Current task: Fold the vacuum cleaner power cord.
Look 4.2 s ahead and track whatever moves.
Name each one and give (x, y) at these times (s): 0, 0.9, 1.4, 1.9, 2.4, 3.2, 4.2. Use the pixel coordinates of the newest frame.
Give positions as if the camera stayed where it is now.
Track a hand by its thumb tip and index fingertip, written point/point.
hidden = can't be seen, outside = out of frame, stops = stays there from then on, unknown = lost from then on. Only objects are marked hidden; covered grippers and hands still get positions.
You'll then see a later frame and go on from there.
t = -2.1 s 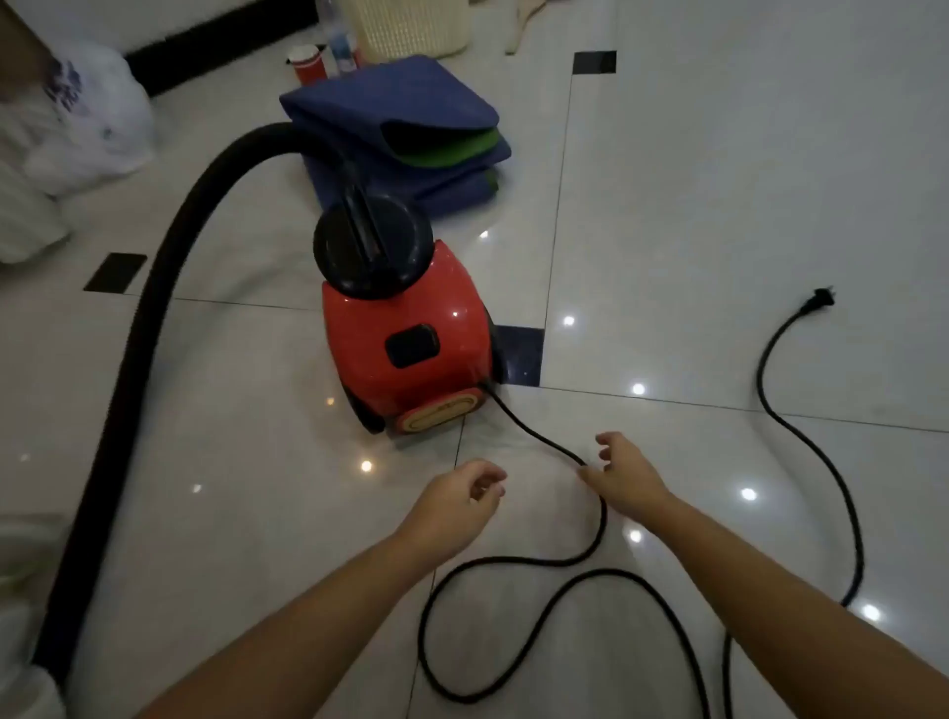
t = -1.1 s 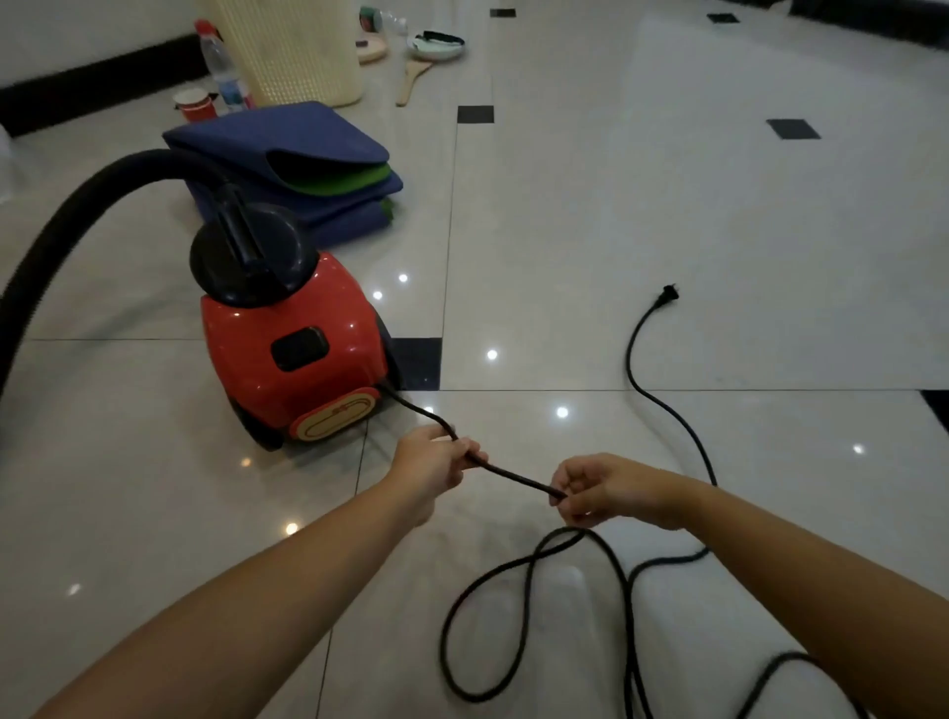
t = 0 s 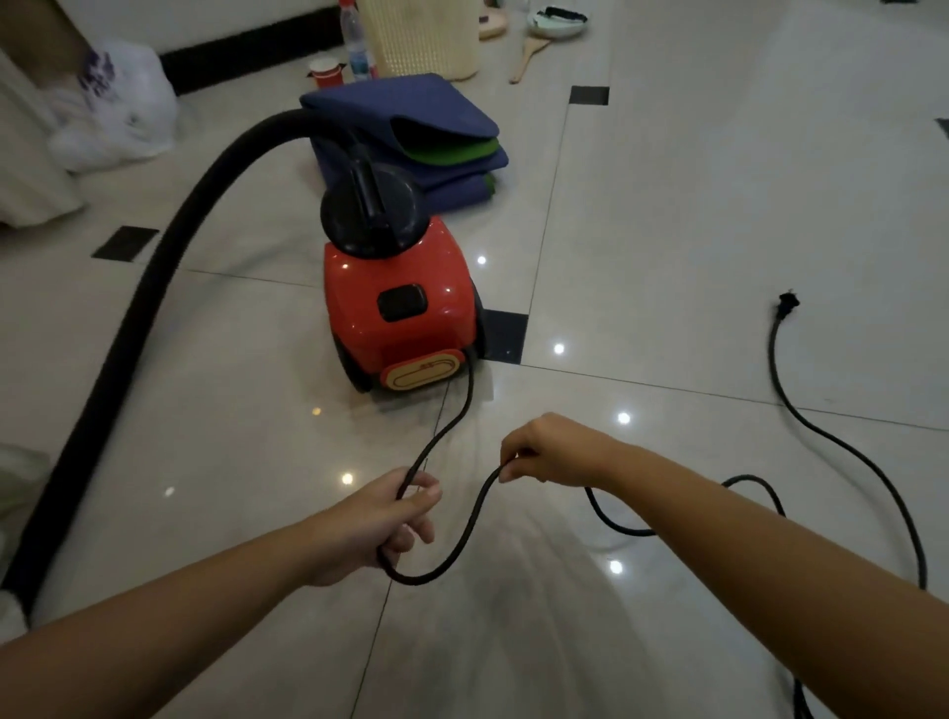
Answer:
black power cord: (477, 507) (560, 432) (490, 411) (471, 482) (491, 538) (521, 483) (450, 466)
left hand: (443, 480)/(445, 485) (381, 437)/(398, 447) (457, 455)/(460, 464) (479, 445)/(494, 463) (455, 451)/(457, 464) (513, 450)/(516, 472) (460, 461)/(466, 468)
right hand: (495, 473)/(499, 467) (675, 436)/(685, 448) (538, 388)/(536, 412) (481, 508)/(500, 504) (672, 521)/(693, 542) (555, 382)/(575, 415) (717, 489)/(712, 465)

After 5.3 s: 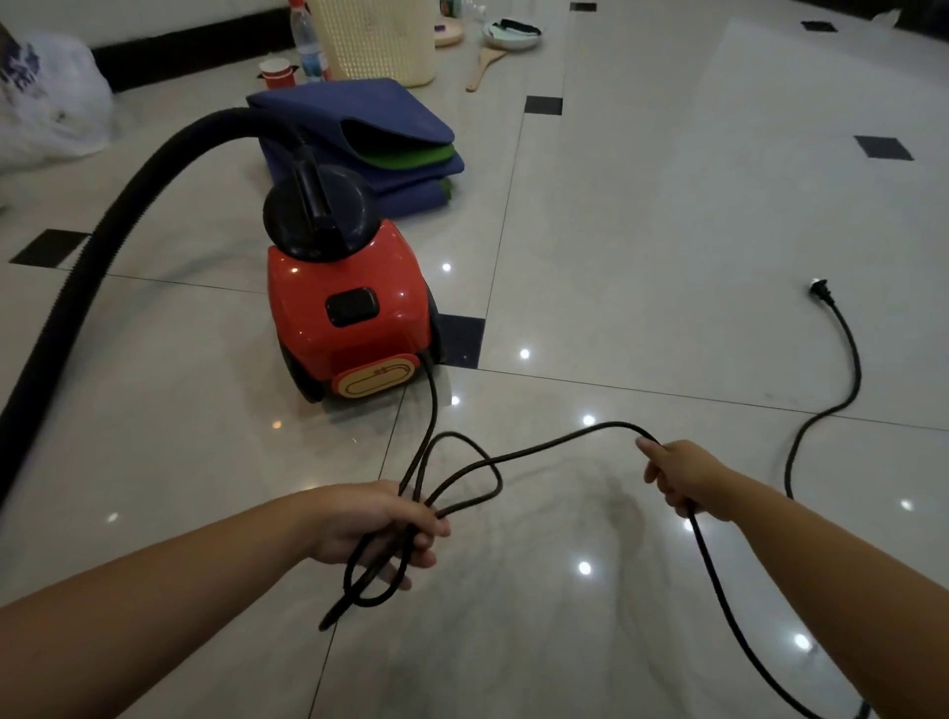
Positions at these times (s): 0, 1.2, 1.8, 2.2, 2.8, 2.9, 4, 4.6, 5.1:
black power cord: (430, 501) (457, 484) (408, 493) (413, 482) (443, 479) (438, 473) (401, 451) (444, 469) (427, 469)
left hand: (446, 530)/(449, 531) (481, 448)/(489, 462) (441, 431)/(430, 461) (461, 456)/(448, 471) (473, 435)/(490, 456) (472, 421)/(485, 451) (432, 434)/(418, 446) (478, 433)/(473, 448) (451, 451)/(462, 445)
right hand: (636, 440)/(651, 479) (487, 490)/(470, 475) (601, 544)/(624, 544) (527, 445)/(547, 444) (466, 448)/(514, 457) (463, 440)/(513, 442) (624, 421)/(627, 436) (480, 455)/(471, 474) (512, 531)/(499, 542)

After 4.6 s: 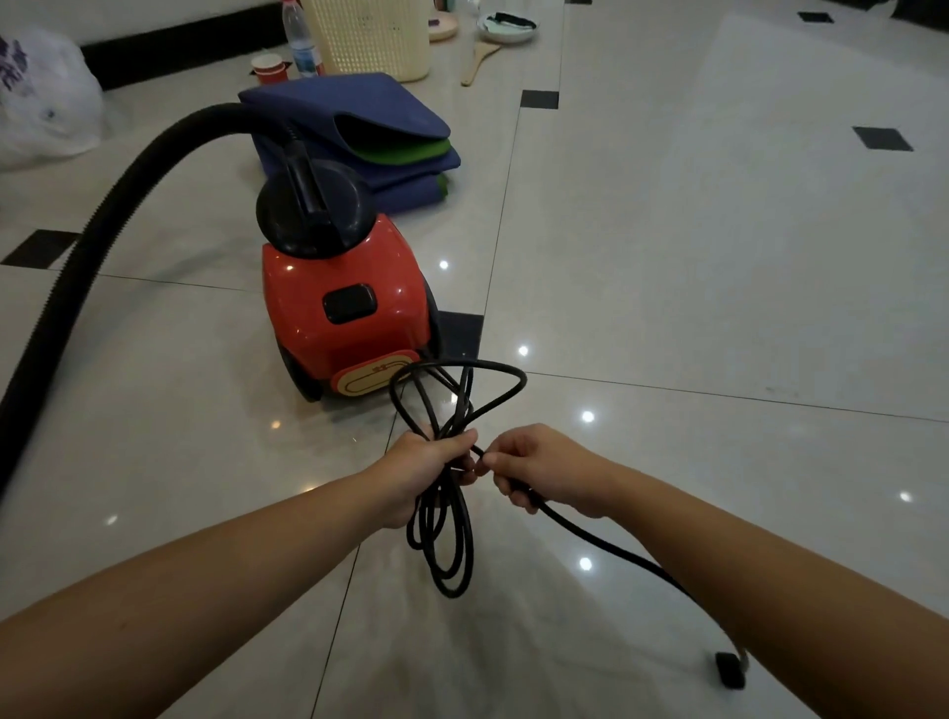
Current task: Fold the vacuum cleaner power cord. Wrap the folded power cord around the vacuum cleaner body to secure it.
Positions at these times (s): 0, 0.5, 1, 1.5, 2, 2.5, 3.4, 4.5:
black power cord: (445, 467) (427, 467) (388, 467) (417, 472) (400, 454) (407, 453) (408, 377) (372, 339)
left hand: (479, 431)/(474, 445) (452, 449)/(462, 443) (437, 433)/(415, 451) (467, 446)/(476, 462) (447, 426)/(430, 442) (446, 427)/(437, 445) (398, 392)/(402, 389) (354, 349)/(350, 338)
right hand: (481, 452)/(473, 472) (515, 529)/(502, 541) (572, 502)/(586, 518) (483, 431)/(498, 428) (534, 394)/(540, 406) (529, 404)/(520, 411) (411, 391)/(389, 317) (395, 331)/(391, 322)

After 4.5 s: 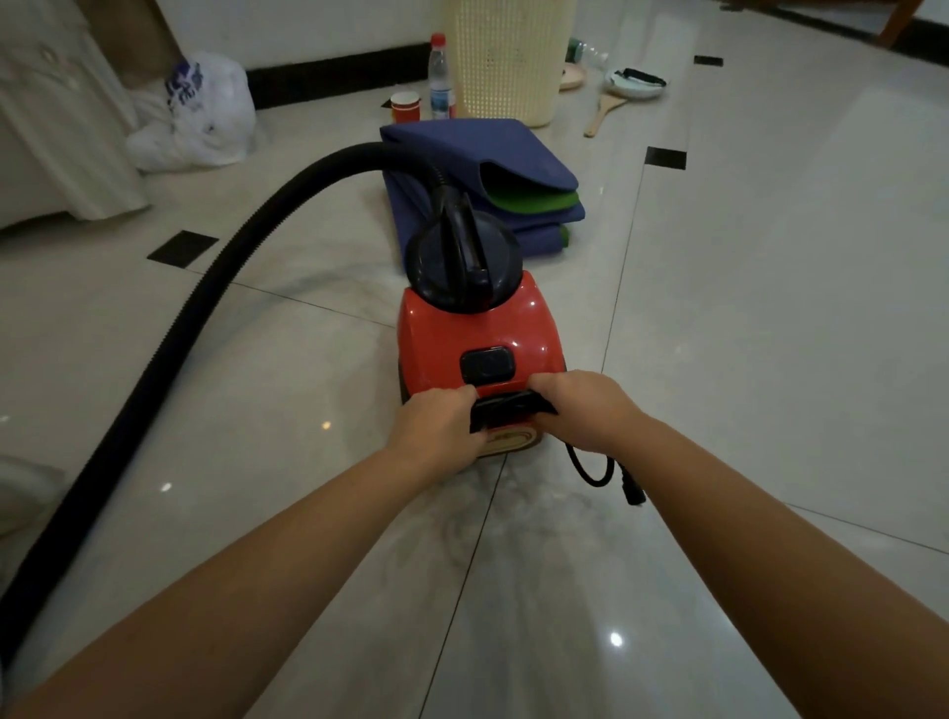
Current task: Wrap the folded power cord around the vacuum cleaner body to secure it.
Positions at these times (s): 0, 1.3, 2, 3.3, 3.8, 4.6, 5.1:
black power cord: (504, 408) (497, 448) (494, 444) (520, 438) (503, 446) stops
left hand: (485, 416)/(479, 401) (470, 485)/(447, 459) (463, 478)/(443, 482) (483, 448)/(501, 419) (491, 472)/(490, 515) (485, 437)/(491, 440) (479, 442)/(475, 447)
right hand: (533, 405)/(526, 392) (537, 442)/(531, 439) (530, 440)/(526, 436) (529, 438)/(525, 425) (528, 441)/(530, 440) (532, 436)/(533, 424) (537, 448)/(540, 429)

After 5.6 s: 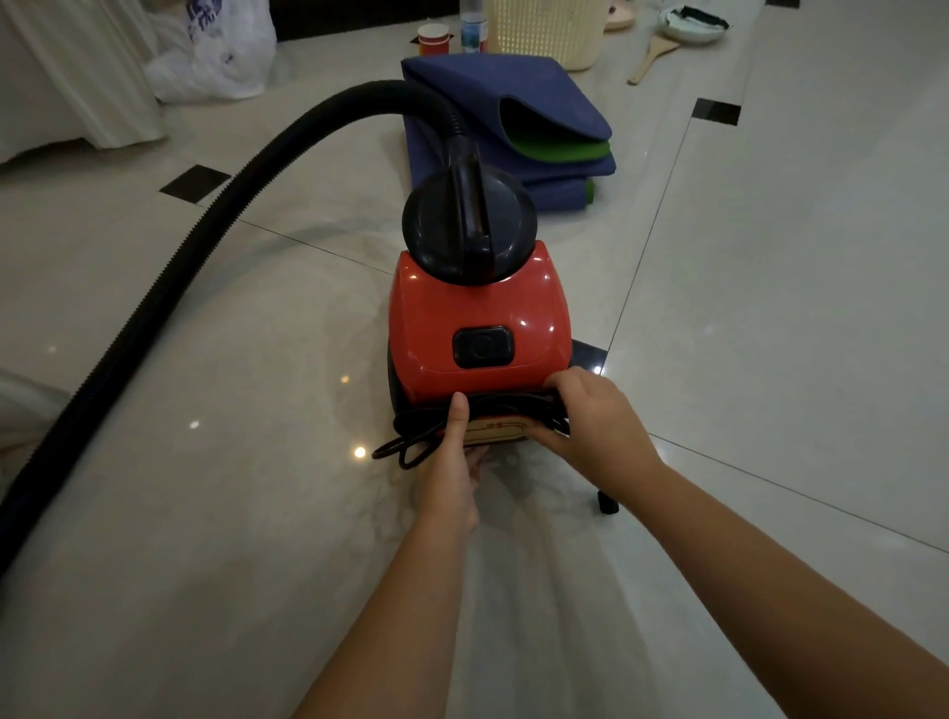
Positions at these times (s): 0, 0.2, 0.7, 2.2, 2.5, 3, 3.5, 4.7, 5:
black power cord: (492, 405) (491, 405) (480, 408) (499, 411) (503, 409) (512, 404) (511, 394) (501, 399) (502, 397)
left hand: (463, 395)/(461, 403) (465, 393)/(468, 398) (459, 426)/(471, 419) (490, 406)/(484, 410) (498, 405)/(501, 406) (497, 402)/(495, 408) (534, 388)/(506, 410) (519, 406)/(504, 414) (516, 407)/(506, 417)
right hand: (518, 425)/(537, 387) (515, 405)/(524, 395) (510, 406)/(522, 398) (513, 398)/(548, 397) (531, 420)/(551, 393) (541, 409)/(541, 392) (542, 404)/(553, 387) (524, 403)/(545, 407) (530, 400)/(542, 399)

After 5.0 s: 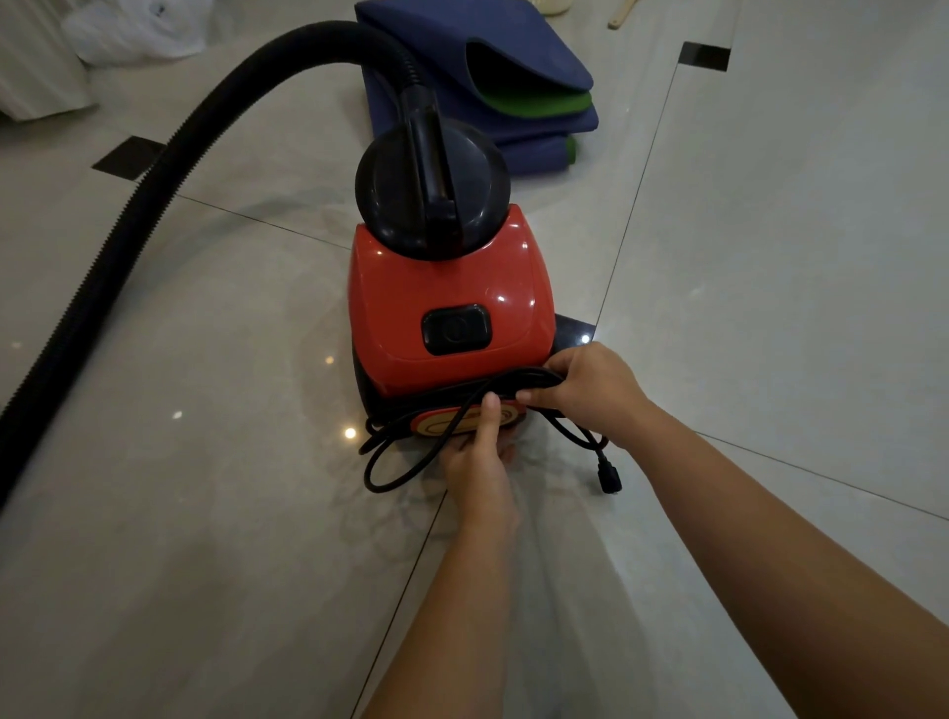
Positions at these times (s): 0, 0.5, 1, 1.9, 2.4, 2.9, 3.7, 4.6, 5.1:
black power cord: (482, 385) (469, 390) (459, 390) (465, 393) (463, 393) (463, 391) (483, 383) (467, 383) (466, 380)
left hand: (498, 397)/(488, 406) (501, 398)/(500, 397) (432, 404)/(435, 405) (455, 402)/(456, 400) (443, 389)/(436, 400) (449, 398)/(437, 400) (449, 391)/(443, 400) (435, 390)/(441, 397) (436, 392)/(447, 394)
right hand: (512, 388)/(527, 386) (507, 389)/(529, 366) (502, 359)/(515, 361) (495, 398)/(506, 398) (492, 384)/(500, 393) (513, 392)/(502, 381) (566, 471)/(564, 428) (542, 417)/(516, 378) (554, 391)/(517, 372)

